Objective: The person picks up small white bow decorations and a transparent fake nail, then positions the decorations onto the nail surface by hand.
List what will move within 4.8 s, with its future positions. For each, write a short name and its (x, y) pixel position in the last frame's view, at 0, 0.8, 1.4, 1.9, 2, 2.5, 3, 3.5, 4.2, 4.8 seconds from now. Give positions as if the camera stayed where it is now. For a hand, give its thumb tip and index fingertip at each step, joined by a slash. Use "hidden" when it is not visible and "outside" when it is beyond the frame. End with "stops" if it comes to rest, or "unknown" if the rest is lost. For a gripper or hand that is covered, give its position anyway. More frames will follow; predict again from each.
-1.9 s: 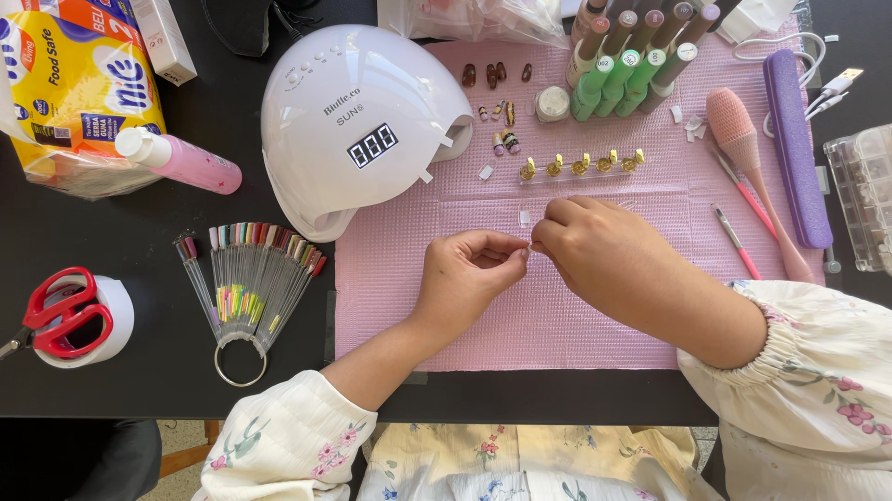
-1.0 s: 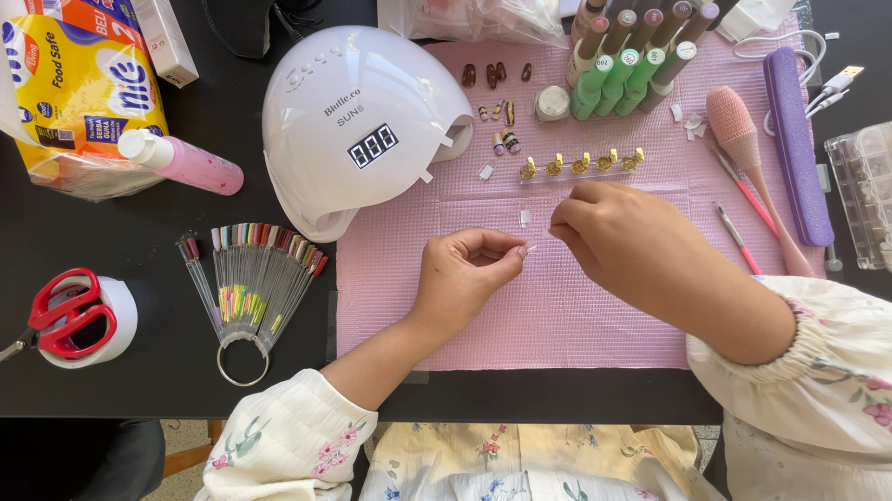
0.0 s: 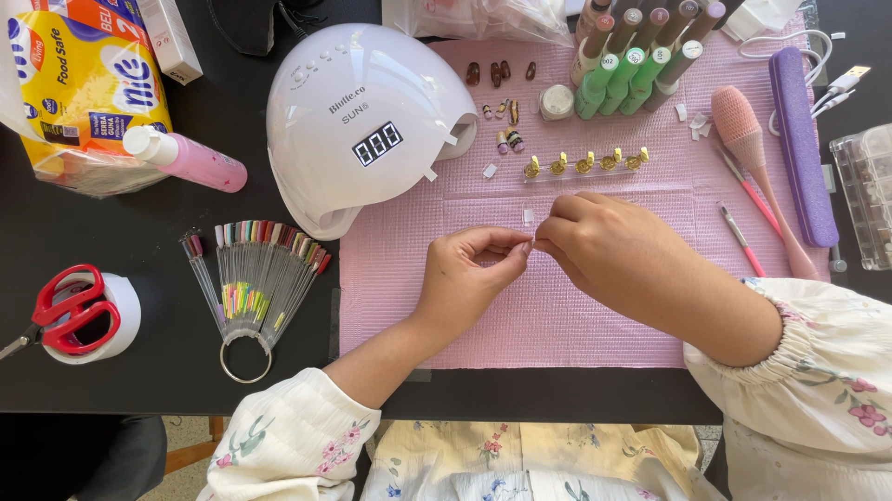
small white adhesive tab: (532, 242) (605, 224) (616, 207) (608, 195) (606, 195) (610, 201) (613, 201) (615, 201) (605, 196) (582, 190)
left hand: (531, 251)/(532, 239) (593, 234)/(598, 228) (608, 238)/(610, 208) (596, 221)/(598, 199) (594, 219)/(596, 197) (596, 215)/(597, 195) (599, 220)/(601, 200) (600, 218)/(603, 198) (596, 211)/(602, 197) (576, 208)/(577, 190)
right hand: (551, 246)/(555, 248) (627, 230)/(631, 247) (637, 209)/(649, 221) (628, 188)/(642, 186) (628, 190)/(641, 185) (646, 196)/(657, 192) (637, 200)/(648, 192) (641, 188)/(637, 188) (625, 183)/(629, 181) (607, 180)/(608, 186)

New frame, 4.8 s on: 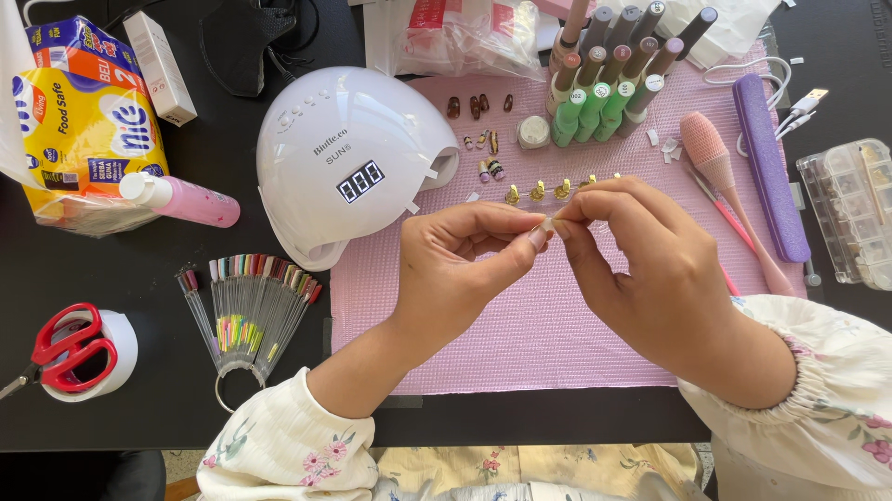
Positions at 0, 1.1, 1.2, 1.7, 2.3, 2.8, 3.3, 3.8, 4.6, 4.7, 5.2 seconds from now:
left hand: (543, 241)/(544, 224) (544, 232)/(545, 220) (541, 229)/(545, 215) (539, 230)/(542, 214) (542, 232)/(549, 209) (529, 226)/(536, 215) (527, 220)/(541, 204) (532, 226)/(534, 210) (538, 226)/(540, 204) (537, 222)/(539, 201) (538, 224)/(542, 160)
right hand: (571, 214)/(572, 220) (560, 232)/(553, 223) (556, 233)/(550, 220) (551, 230)/(545, 219) (565, 241)/(554, 227) (569, 264)/(556, 220) (547, 239)/(547, 219) (544, 243)/(550, 230) (554, 235)/(546, 225) (552, 234)/(548, 226) (557, 223)/(558, 212)

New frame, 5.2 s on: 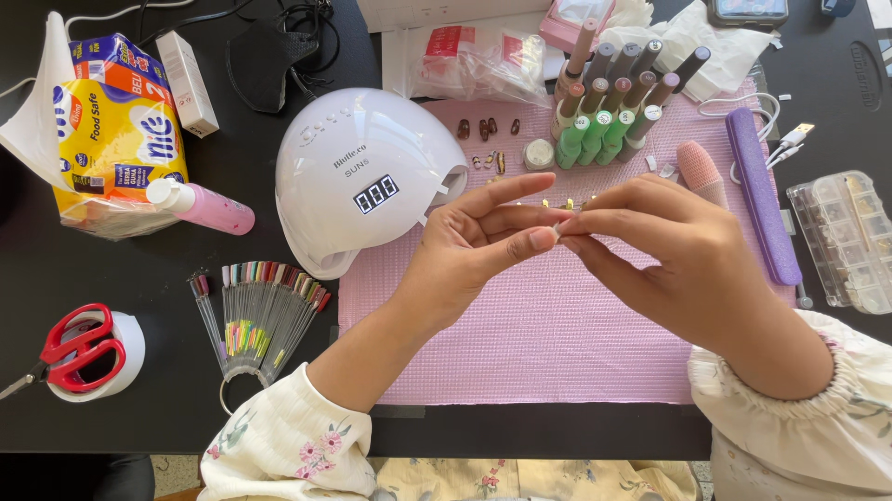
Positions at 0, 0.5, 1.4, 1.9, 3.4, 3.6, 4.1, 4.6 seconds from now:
small white adhesive tab: (556, 232) (563, 238) (567, 246) (567, 247) (567, 237) (565, 239) (563, 243) (563, 254)
left hand: (549, 240)/(553, 181) (556, 261)/(556, 185) (564, 259)/(556, 201) (563, 257)/(556, 205) (557, 244)/(564, 225) (555, 242)/(562, 228) (545, 237)/(558, 228) (544, 246)/(558, 236)
right hand: (567, 240)/(568, 229) (569, 253)/(578, 235) (571, 252)/(572, 242) (570, 257)/(571, 256) (577, 243)/(563, 246) (575, 245)/(562, 249) (569, 252)/(560, 236) (568, 265)/(565, 242)

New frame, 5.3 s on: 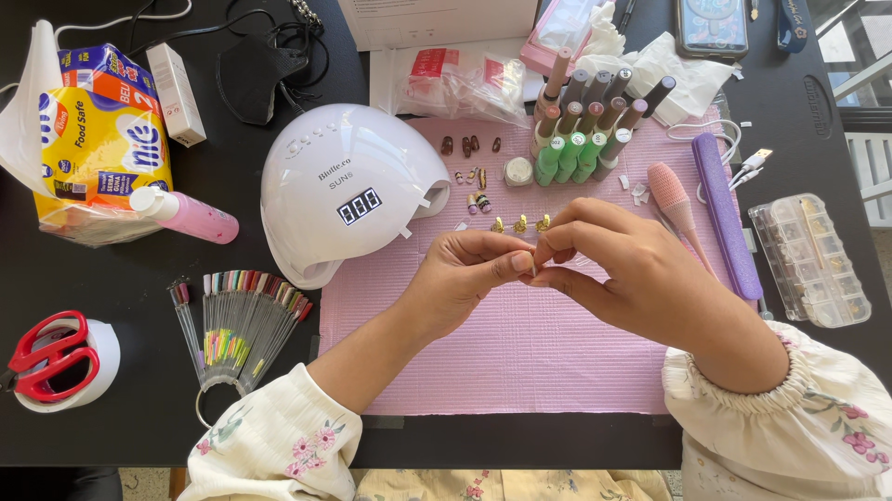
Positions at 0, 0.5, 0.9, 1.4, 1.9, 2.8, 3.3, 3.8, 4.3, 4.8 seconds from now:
small white adhesive tab: (534, 267) (533, 247) (530, 248) (528, 241) (535, 253) (552, 290) (533, 299) (533, 296) (525, 284) (529, 288)
left hand: (524, 262)/(536, 251) (519, 249)/(530, 237) (519, 252)/(529, 234) (520, 253)/(528, 232) (526, 254)/(539, 242) (547, 289)/(560, 278) (531, 299)/(539, 292) (528, 295)/(537, 283) (519, 285)/(526, 275) (522, 296)/(529, 284)
right hand: (537, 276)/(543, 258) (553, 265)/(547, 244) (538, 249)/(541, 245) (537, 237)/(540, 228) (641, 181)/(632, 173) (679, 173)/(678, 168) (693, 132)/(683, 120) (722, 182)/(698, 167) (527, 292)/(530, 273) (536, 296)/(537, 280)

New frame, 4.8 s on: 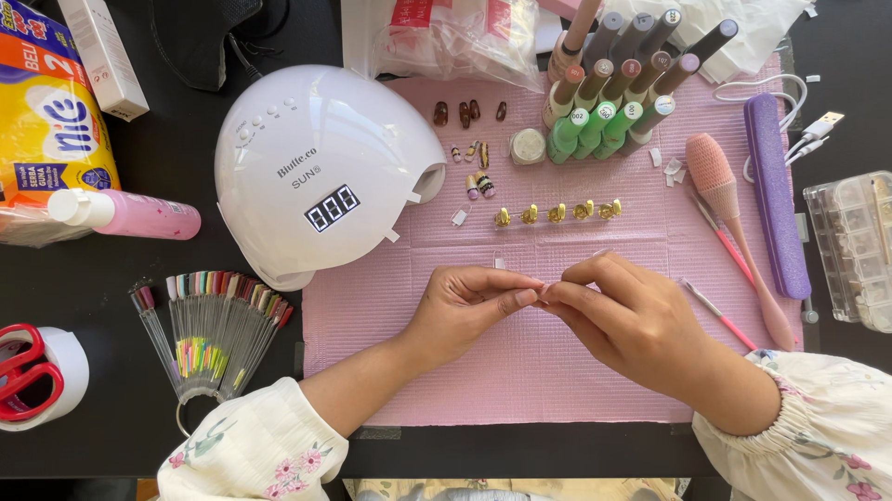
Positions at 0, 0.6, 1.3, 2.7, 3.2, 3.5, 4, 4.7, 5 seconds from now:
left hand: (531, 300)/(540, 285) (532, 292)/(539, 274) (532, 295)/(540, 277) (534, 296)/(541, 278) (530, 288)/(537, 272) stops
right hand: (549, 305)/(551, 289) (559, 300)/(556, 310) (561, 297)/(549, 301) (559, 300)/(557, 309) (554, 285)/(557, 295) (564, 289)/(562, 291) (556, 291)/(554, 300) (553, 288)/(554, 286) (564, 292)/(563, 288)

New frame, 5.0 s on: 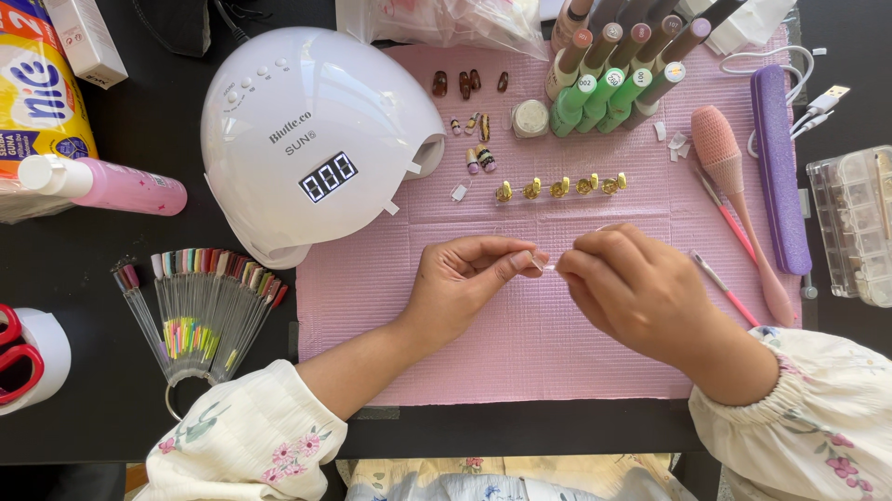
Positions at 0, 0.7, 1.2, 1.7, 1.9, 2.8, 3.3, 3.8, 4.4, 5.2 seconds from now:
small white adhesive tab: (539, 264) (544, 269) (526, 248) stops
left hand: (530, 259)/(537, 242) (546, 289)/(546, 263) (548, 288)/(542, 226) (485, 231)/(494, 175) (507, 214)/(514, 156) (523, 200)/(532, 159) (522, 202)/(530, 159) (521, 202)/(529, 159) (523, 202)/(528, 157) (521, 208)/(523, 150)
right hand: (567, 266)/(566, 262) (556, 303)/(560, 272) (557, 299)/(561, 268) (590, 215)/(594, 188) (575, 191)/(578, 168) (569, 195)/(569, 171) (570, 196)/(568, 172) (567, 196)/(566, 178) (588, 214)/(571, 189) (563, 198)/(568, 178)

